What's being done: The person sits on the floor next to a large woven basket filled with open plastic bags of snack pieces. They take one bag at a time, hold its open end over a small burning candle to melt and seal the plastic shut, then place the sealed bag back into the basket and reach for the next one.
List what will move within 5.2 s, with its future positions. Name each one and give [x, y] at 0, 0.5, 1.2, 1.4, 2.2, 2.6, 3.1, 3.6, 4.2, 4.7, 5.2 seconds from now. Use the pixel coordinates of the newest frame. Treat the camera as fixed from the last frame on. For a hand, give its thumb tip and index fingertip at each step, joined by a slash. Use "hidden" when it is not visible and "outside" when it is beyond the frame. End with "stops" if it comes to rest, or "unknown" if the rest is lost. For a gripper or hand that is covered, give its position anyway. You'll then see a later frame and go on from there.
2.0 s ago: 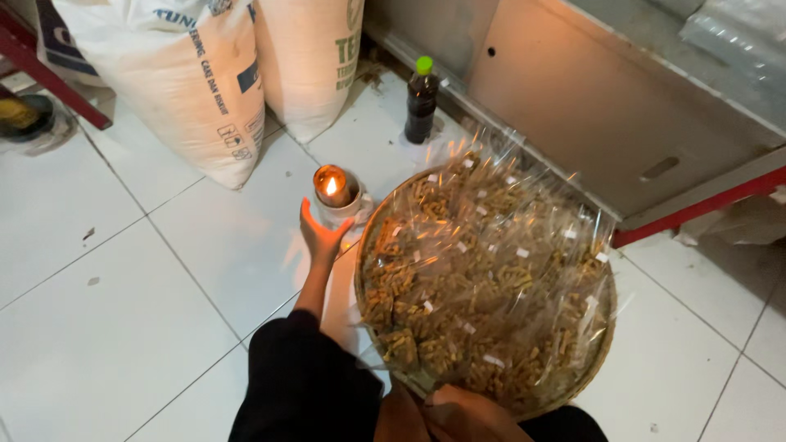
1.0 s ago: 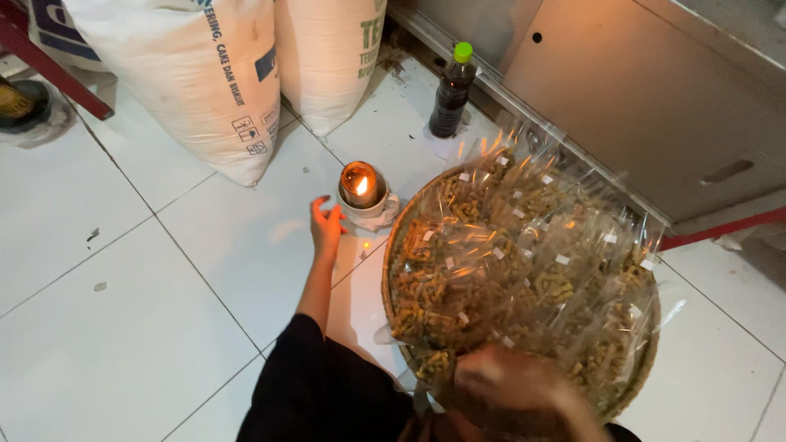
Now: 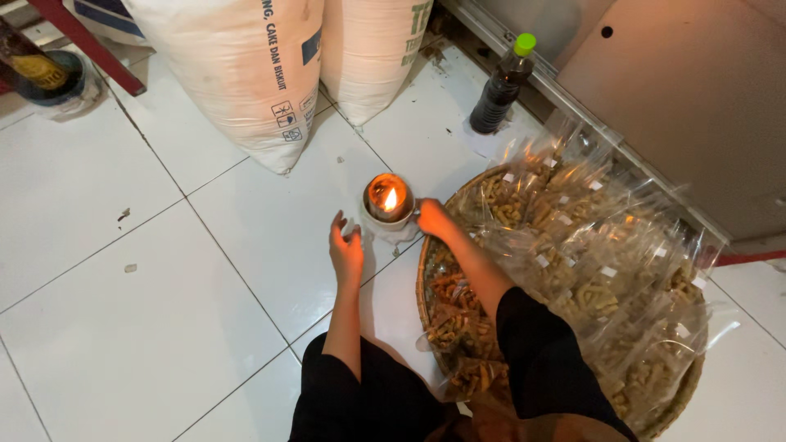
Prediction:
burning candle lamp in white mug: [389, 205] [379, 239] stops
clear plastic bag of snacks: hidden hidden hidden hidden [480, 309] [463, 286] [448, 278] [434, 290] [455, 359] [434, 317] [407, 306]
left hand: [356, 220]/[340, 204] [344, 245]/[343, 235] [379, 295]/[372, 277] [436, 336]/[435, 315] [278, 364]/[267, 363] [284, 381]/[274, 380] [279, 388]/[271, 392] [281, 375]/[274, 372] [270, 359]/[266, 360] [328, 324]/[314, 302] [411, 343]/[399, 296]
right hand: [407, 214]/[400, 202] [400, 245]/[389, 234] [448, 253]/[435, 241] [478, 316]/[455, 297] [488, 288]/[482, 281] [481, 264]/[481, 259] [476, 239]/[475, 232] [439, 271]/[455, 268] [472, 362]/[463, 353] [452, 319]/[465, 311] [433, 366]/[455, 299]

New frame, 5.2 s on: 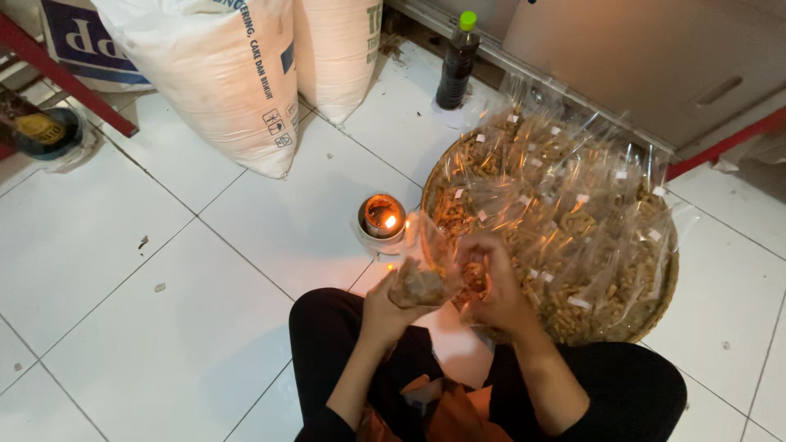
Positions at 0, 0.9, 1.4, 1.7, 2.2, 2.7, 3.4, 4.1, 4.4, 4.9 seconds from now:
clear plastic bag of snacks: [421, 275] [372, 281] [393, 272] [411, 255] [427, 240] [440, 233] [451, 302] [425, 279] [395, 281] [399, 297]
left hand: [432, 305]/[412, 268] [377, 311]/[369, 304] [396, 304]/[384, 281] [411, 284]/[402, 261] [427, 263]/[410, 253] [441, 259]/[432, 242] [444, 296]/[454, 275] [408, 257]/[413, 243] [388, 265]/[386, 261] [373, 249]/[392, 261]
right hand: [452, 302]/[458, 246] [419, 234]/[416, 211] [418, 213]/[411, 196] [445, 274]/[428, 244] [436, 264]/[439, 240] [441, 254]/[453, 225] [479, 280]/[452, 248] [442, 246]/[440, 242] [426, 253]/[413, 257] [433, 250]/[426, 254]

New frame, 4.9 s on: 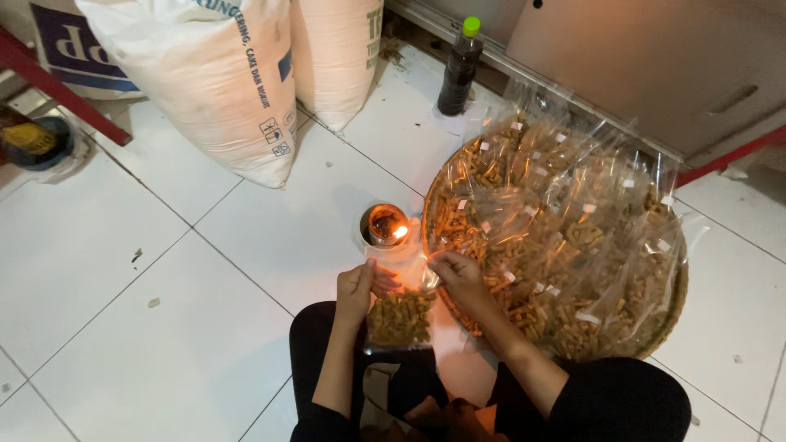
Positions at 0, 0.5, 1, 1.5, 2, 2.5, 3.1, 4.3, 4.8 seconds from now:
clear plastic bag of snacks: [399, 309] [407, 317] [405, 316] [409, 318] [409, 316] [409, 301] [409, 288] [410, 286] [410, 282]
left hand: [372, 261]/[391, 272] [372, 271]/[386, 274] [385, 276]/[373, 267] [397, 275]/[395, 267] [395, 272]/[397, 271] [400, 258]/[401, 256] [396, 250]/[398, 248] [395, 255]/[395, 255] [392, 263]/[390, 257]
right hand: [434, 260]/[426, 264] [435, 265]/[425, 267] [438, 278]/[421, 271] [434, 274]/[422, 272] [426, 271]/[419, 264] [411, 255]/[411, 252] [410, 240]/[413, 240] [411, 245]/[410, 240] [411, 246]/[408, 246]

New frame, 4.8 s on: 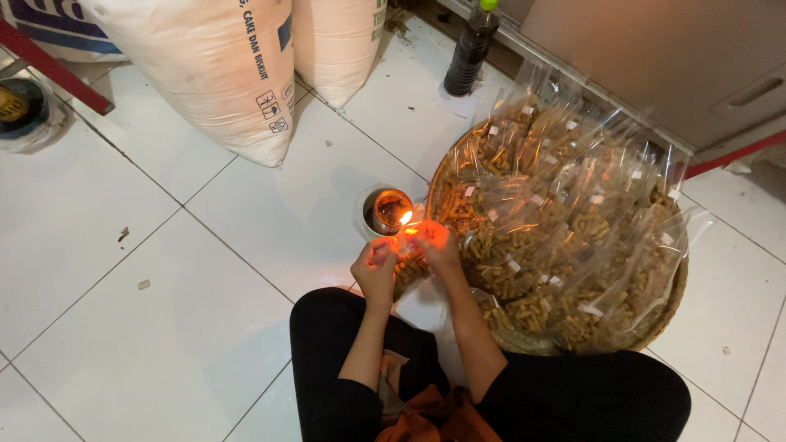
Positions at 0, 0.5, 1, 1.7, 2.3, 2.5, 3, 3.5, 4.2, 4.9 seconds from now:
clear plastic bag of snacks: [410, 266] [409, 265] [408, 264] [415, 266] [427, 271] [427, 273] [419, 254] stops
left hand: [393, 247]/[391, 241] [393, 250]/[389, 243] [388, 252]/[385, 248] [403, 258]/[400, 251] [411, 252]/[409, 248] [408, 243]/[407, 240] [403, 235]/[400, 235] stops
right hand: [413, 230]/[409, 230] [411, 227]/[405, 230] [409, 227]/[402, 230] [430, 243]/[431, 232] [452, 227]/[449, 228] [437, 236]/[430, 238] [432, 224]/[427, 226] [434, 222]/[428, 225] [442, 220]/[435, 224] [452, 225]/[444, 226]

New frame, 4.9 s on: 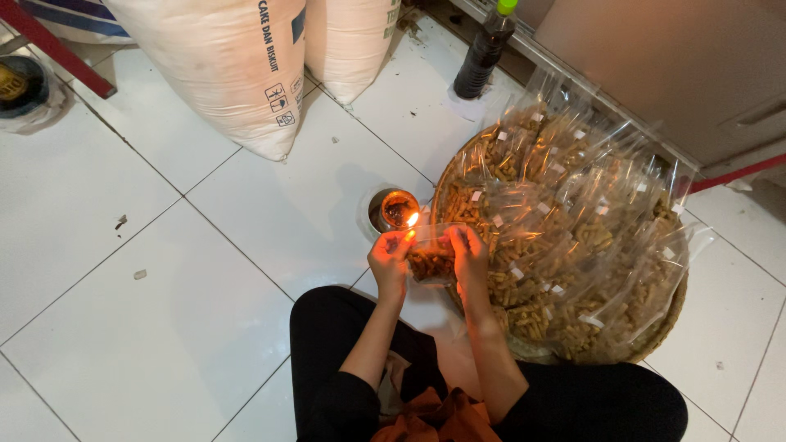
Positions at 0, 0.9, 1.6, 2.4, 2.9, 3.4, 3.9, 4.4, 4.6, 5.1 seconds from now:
clear plastic bag of snacks: [431, 259] [435, 260] [436, 261] [454, 281] [615, 295] [679, 369] outside stops
clear plastic bag of snacks: hidden hidden hidden hidden [489, 315] [485, 311] [488, 302] [516, 277] [504, 274] [488, 283]
left hand: [408, 235]/[407, 235] [408, 235]/[410, 233] [408, 235]/[412, 232] [431, 265]/[429, 259] [472, 302]/[474, 256] [475, 317]/[481, 307] [516, 300]/[499, 298] [491, 329]/[496, 267] [473, 305]/[475, 271] [459, 301]/[454, 267]
right hand: [455, 229]/[447, 230] [464, 239]/[454, 238] [469, 243]/[458, 242] [445, 262]/[447, 255] [691, 331]/[695, 319] unknown

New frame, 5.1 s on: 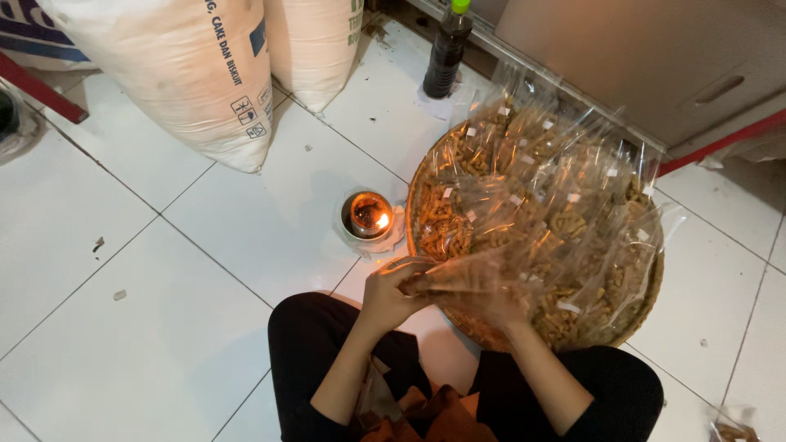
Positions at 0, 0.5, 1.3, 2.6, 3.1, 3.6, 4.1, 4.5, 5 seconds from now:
clear plastic bag of snacks: [467, 277] [447, 267] [437, 271] [400, 309] [390, 311] [390, 307] [391, 308] [391, 306] [396, 291]
left hand: [437, 297]/[429, 264] [437, 290]/[431, 255] [436, 281]/[427, 262] [399, 279]/[402, 280] [374, 266]/[388, 264] [363, 261]/[373, 267] [384, 260]/[385, 254] [384, 256]/[387, 261] [385, 252]/[383, 246]
right hand: [452, 296]/[463, 265] [452, 288]/[456, 263] [451, 280]/[449, 257] [431, 270]/[417, 281] [432, 264]/[405, 268] [427, 267]/[414, 271] [428, 271]/[409, 272] [421, 263]/[405, 264] [398, 247]/[397, 248]

